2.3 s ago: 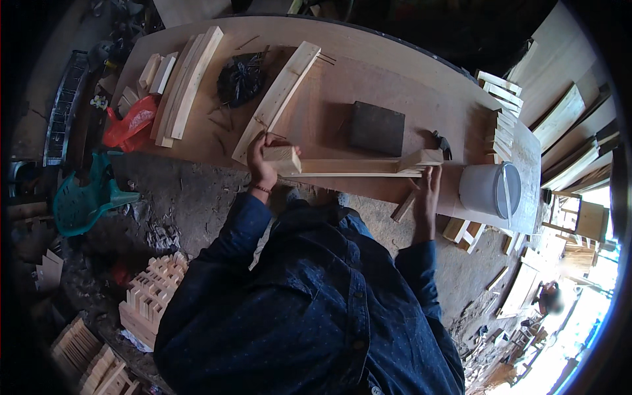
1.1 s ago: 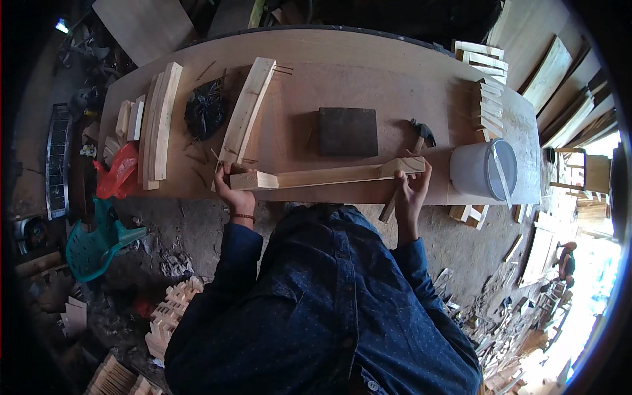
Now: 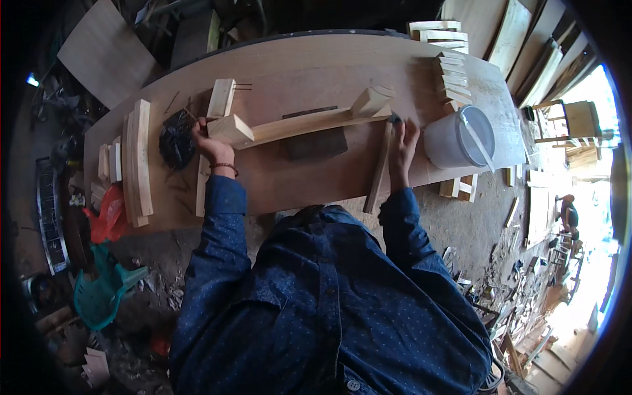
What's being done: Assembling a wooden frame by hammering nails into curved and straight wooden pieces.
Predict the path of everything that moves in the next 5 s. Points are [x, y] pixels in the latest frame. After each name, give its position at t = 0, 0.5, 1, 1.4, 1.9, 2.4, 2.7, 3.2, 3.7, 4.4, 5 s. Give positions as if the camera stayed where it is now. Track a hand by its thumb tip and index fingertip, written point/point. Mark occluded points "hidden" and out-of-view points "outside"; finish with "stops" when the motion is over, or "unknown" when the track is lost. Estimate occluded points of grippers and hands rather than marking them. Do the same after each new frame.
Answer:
wooden rail with two end blocks: [301, 125] [307, 125] [307, 125] [307, 125] [307, 125] [303, 128] [305, 128] [303, 128] [304, 128] [316, 127] [318, 125]
thin wooden glue stick: [477, 141] [477, 141] [477, 141] [481, 136] [494, 148] [406, 112] [388, 113] [397, 106] [387, 110] [241, 171] [214, 211]
left hand: [196, 124]/[203, 125] [181, 139]/[186, 132] [200, 163]/[201, 160] [212, 169]/[213, 170] [255, 166]/[234, 156] [237, 139]/[229, 127] [240, 142]/[236, 130] [243, 142]/[238, 131] [247, 146]/[238, 131] [260, 157]/[251, 143] [270, 166]/[259, 150]
right hand: [396, 128]/[405, 122] [454, 157]/[455, 153] [482, 143]/[481, 139] [488, 141]/[487, 140] [476, 147]/[473, 145] [399, 127]/[403, 104] [389, 127]/[391, 103] [409, 123]/[408, 104] [400, 130]/[398, 112] [305, 186]/[296, 156] [281, 220]/[263, 194]

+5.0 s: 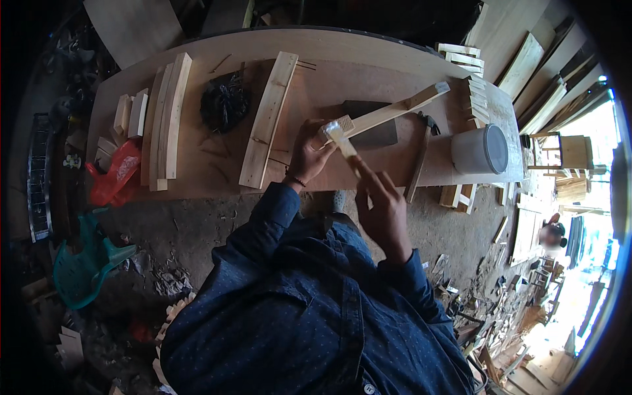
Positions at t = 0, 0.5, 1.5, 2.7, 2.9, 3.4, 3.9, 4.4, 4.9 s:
wooden plank with protruding nails: [267, 118] [267, 118] [267, 118] [267, 118] [260, 103] [204, 91] [408, 52] [407, 79] [392, 83]
thin wooden glue stick: [354, 158] [359, 153] [336, 169] [492, 146] [492, 146] [492, 146] hidden hidden hidden
left hand: [337, 143]/[330, 125] [337, 142]/[330, 127] [332, 142]/[324, 130] [263, 145]/[246, 131] [261, 129]/[241, 112] [211, 105]/[204, 98] [428, 133]/[395, 88] [303, 129]/[279, 101] [305, 116]/[297, 102]
right hand: [362, 190]/[355, 162] [372, 177]/[369, 147] [339, 199]/[333, 172] [499, 154]/[502, 149] [507, 157]/[509, 149] [480, 153]/[475, 143] [441, 69]/[429, 31] [415, 85]/[400, 60] [402, 84]/[386, 64]

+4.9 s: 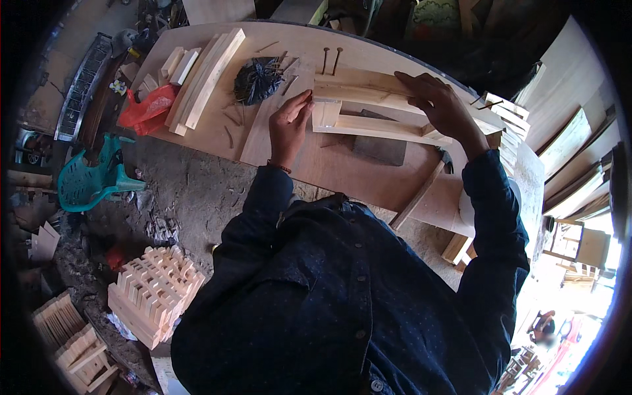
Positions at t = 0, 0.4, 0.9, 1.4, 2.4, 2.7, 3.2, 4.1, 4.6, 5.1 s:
wooden plank with protruding nails: [403, 96] [400, 96] [399, 97] [397, 96] [395, 98] [410, 100] [413, 97] [416, 97] [399, 99] [408, 104]
left hand: [310, 105]/[308, 91] [311, 104]/[310, 93] [308, 104]/[308, 94] [309, 104]/[308, 95] [309, 106]/[309, 93] [314, 107]/[313, 95] [324, 104]/[323, 96] [323, 104]/[323, 95] [308, 107]/[311, 96] [335, 123]/[329, 95]
right hand: [412, 99]/[398, 74] [406, 103]/[394, 77] [406, 102]/[394, 77] [405, 103]/[394, 77] [382, 110]/[381, 67] [348, 107]/[350, 66] [356, 102]/[361, 70] [353, 105]/[357, 69] [393, 103]/[412, 61] [412, 199]/[423, 205]

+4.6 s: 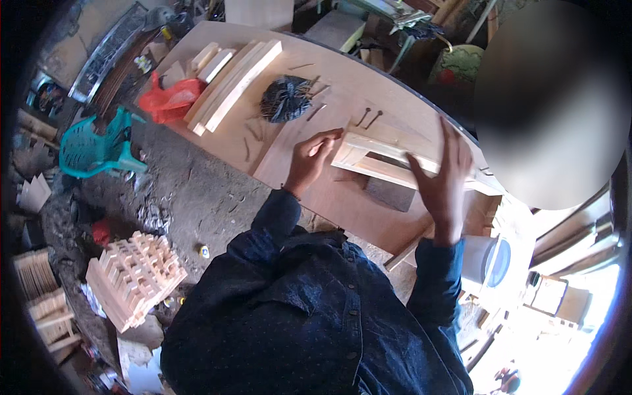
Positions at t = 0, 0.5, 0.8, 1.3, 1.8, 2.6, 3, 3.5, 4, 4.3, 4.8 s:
claw hammer: [423, 237] [424, 234] [427, 238] [430, 277] [442, 198] [451, 197] [440, 208] [372, 269] [362, 263] [354, 271] [356, 250]
left hand: [334, 142]/[339, 132] [355, 162]/[354, 133] [355, 166]/[355, 140] [361, 153]/[364, 124] [366, 151]/[367, 128] [367, 153]/[369, 130] [368, 155]/[367, 125] [361, 166]/[361, 144] [353, 163]/[356, 148] [352, 162]/[355, 148] [342, 154]/[343, 143]
right hand: [416, 159]/[444, 125] [408, 243]/[417, 249] [418, 246]/[415, 246] [408, 285]/[411, 284] [400, 273]/[440, 238] [404, 271]/[443, 234] [396, 274]/[433, 246] [367, 279]/[365, 276] [359, 276]/[362, 267] [349, 286]/[353, 277] [356, 259]/[361, 251]

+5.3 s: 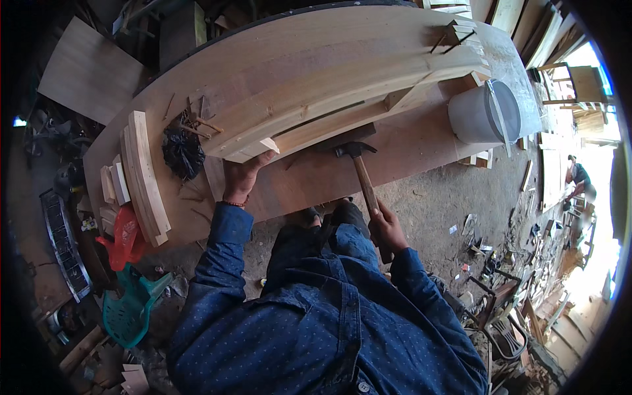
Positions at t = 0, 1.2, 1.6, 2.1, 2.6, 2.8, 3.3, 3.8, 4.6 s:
wooden rail with two end blocks: [332, 125] [355, 165] stops
wooden plank with protruding nails: [341, 86] [371, 156] [367, 147] [376, 143] stops
claw hammer: [367, 192] [392, 239] [405, 239] [409, 219] [507, 165] [496, 153] [494, 140] [492, 134] [491, 135]
left hand: [271, 153]/[261, 138] [304, 181]/[276, 161] [291, 173]/[267, 170] [280, 176]/[260, 165] [277, 176]/[258, 165] [278, 180]/[260, 166] [276, 181]/[259, 163] [280, 180]/[260, 161] [283, 173]/[261, 160]
right hand: [374, 211]/[372, 198] [393, 256]/[392, 245] [410, 262]/[412, 245] [418, 240]/[411, 229] [507, 182]/[499, 183] [502, 173]/[494, 169] [499, 163]/[491, 158] [499, 156]/[491, 156] [499, 155]/[491, 161]

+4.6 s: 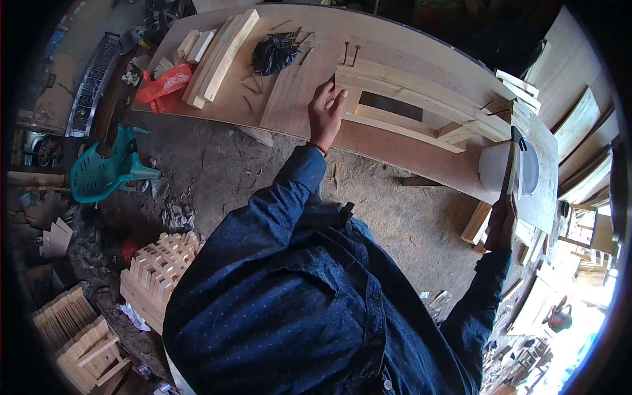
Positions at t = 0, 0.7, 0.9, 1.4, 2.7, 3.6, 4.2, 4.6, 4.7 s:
claw hammer: [510, 174] [505, 215] [506, 218] [458, 211] [419, 150] [435, 140] [466, 172] [437, 124] [403, 123]
left hand: [346, 94]/[336, 78] [343, 90]/[336, 79] [339, 90]/[334, 79] [340, 92]/[339, 80] [362, 99]/[363, 72] [362, 97]/[360, 78] stops
right hand: [510, 195]/[502, 198] [498, 234]/[491, 229] [497, 239]/[491, 234] [448, 235]/[454, 221] [394, 194]/[406, 184] [407, 178]/[423, 167] [435, 202]/[447, 190] [394, 190]/[424, 171] [389, 183]/[416, 159]

